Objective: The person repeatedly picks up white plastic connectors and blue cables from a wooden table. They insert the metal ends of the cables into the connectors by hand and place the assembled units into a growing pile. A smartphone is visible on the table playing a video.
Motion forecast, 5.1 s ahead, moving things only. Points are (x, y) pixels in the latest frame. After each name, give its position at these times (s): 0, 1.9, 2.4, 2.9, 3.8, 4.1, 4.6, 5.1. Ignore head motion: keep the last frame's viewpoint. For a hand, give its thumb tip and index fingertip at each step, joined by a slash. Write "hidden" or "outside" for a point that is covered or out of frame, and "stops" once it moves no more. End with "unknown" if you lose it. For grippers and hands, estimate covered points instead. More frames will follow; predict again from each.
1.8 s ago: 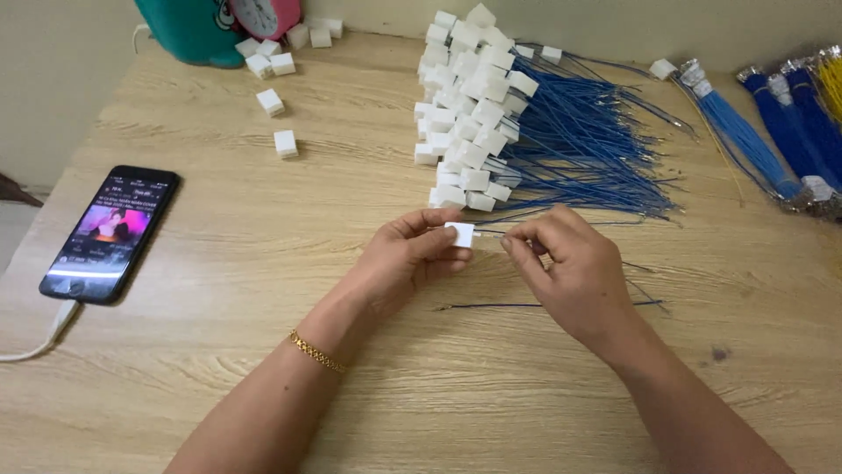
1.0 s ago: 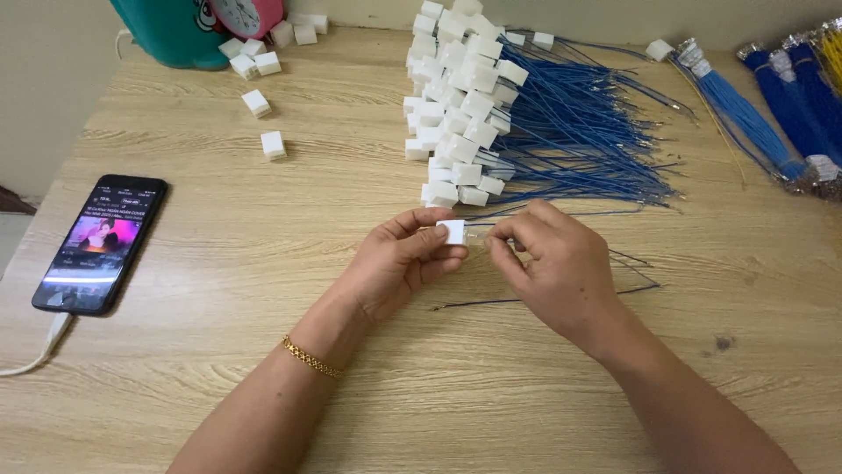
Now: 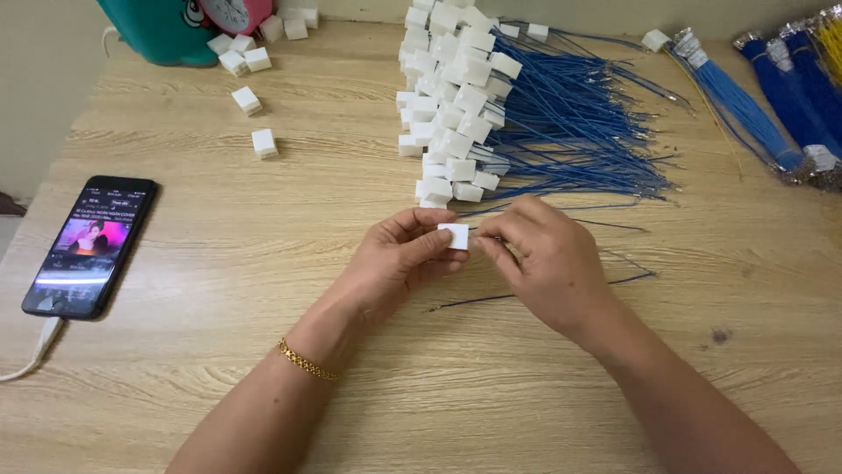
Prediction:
white connector with blue wires: (454, 236) hidden hidden (440, 231) (434, 235) (431, 238) (431, 238) hidden
blue wire with metal ends: (510, 296) outside outside outside stops
pile of white connectors with blue wires: (500, 116) (500, 116) (500, 116) (500, 116) (500, 116) (494, 134) (487, 152) (445, 191)
right hand: (482, 237)/(479, 236) outside outside (812, 244)/(814, 222) (566, 89)/(571, 59) (514, 43)/(513, 36) (479, 104)/(480, 72) (432, 130)/(437, 110)

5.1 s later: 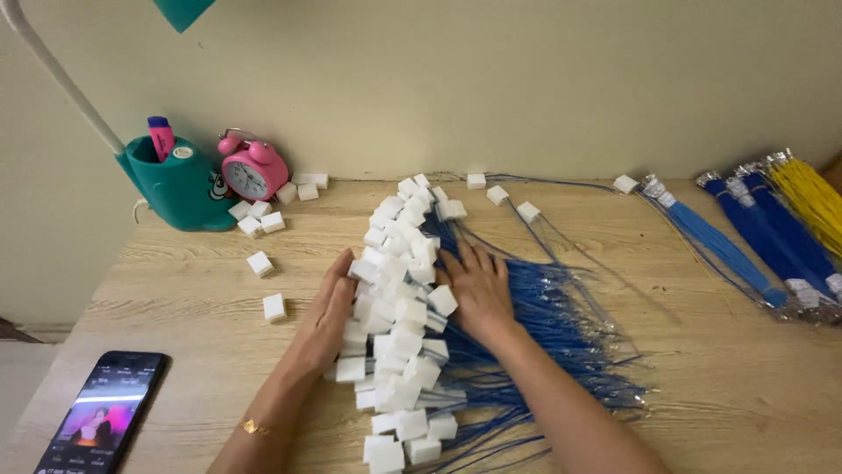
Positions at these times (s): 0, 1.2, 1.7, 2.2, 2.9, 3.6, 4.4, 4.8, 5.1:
pile of white connectors with blue wires: (454, 336) (445, 342) (431, 352) (437, 356) (446, 356) (452, 405) (469, 434) (470, 427) (469, 423)
white connector with blue wires: (528, 212) (501, 197) (444, 227) (422, 240) hidden hidden hidden hidden hidden
white connector with blue wires: (497, 195) (489, 205) (436, 241) (422, 253) hidden hidden hidden hidden hidden
white connector with blue wires: (476, 180) (476, 180) (476, 180) (454, 194) (416, 217) (413, 243) stops
left hand: (340, 278)/(344, 248) (407, 230)/(404, 221) (380, 288)/(380, 262) (359, 275)/(352, 245) (375, 270)/(359, 241) (356, 309)/(347, 271) (347, 331)/(354, 290) (347, 310)/(352, 276) (361, 317)/(362, 279)
right hand: (438, 277)/(441, 256) (497, 216)/(508, 216) (461, 241)/(460, 241) (453, 198)/(449, 185) (426, 224)/(431, 227) (435, 258)/(432, 249) (436, 315)/(444, 275) (445, 305)/(452, 270) (457, 316)/(462, 284)

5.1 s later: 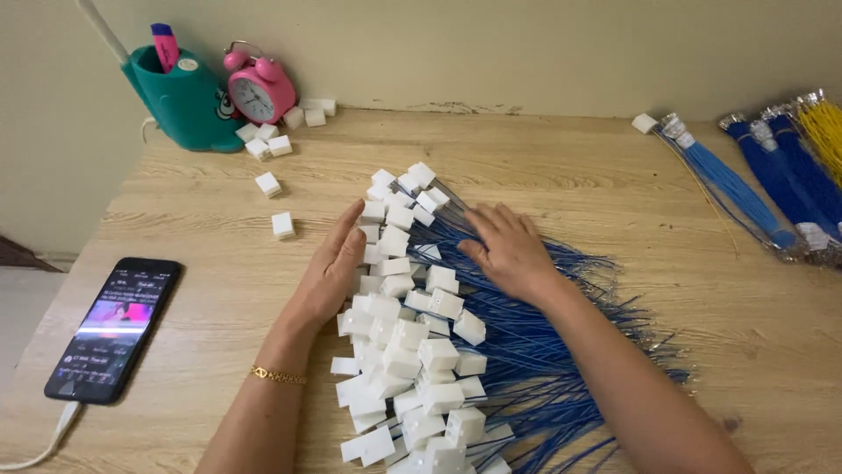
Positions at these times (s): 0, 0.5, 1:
pile of white connectors with blue wires: (463, 342) (445, 321) (451, 289)
right hand: (458, 241)/(465, 214) (460, 246)/(462, 214) (604, 193)/(598, 162)

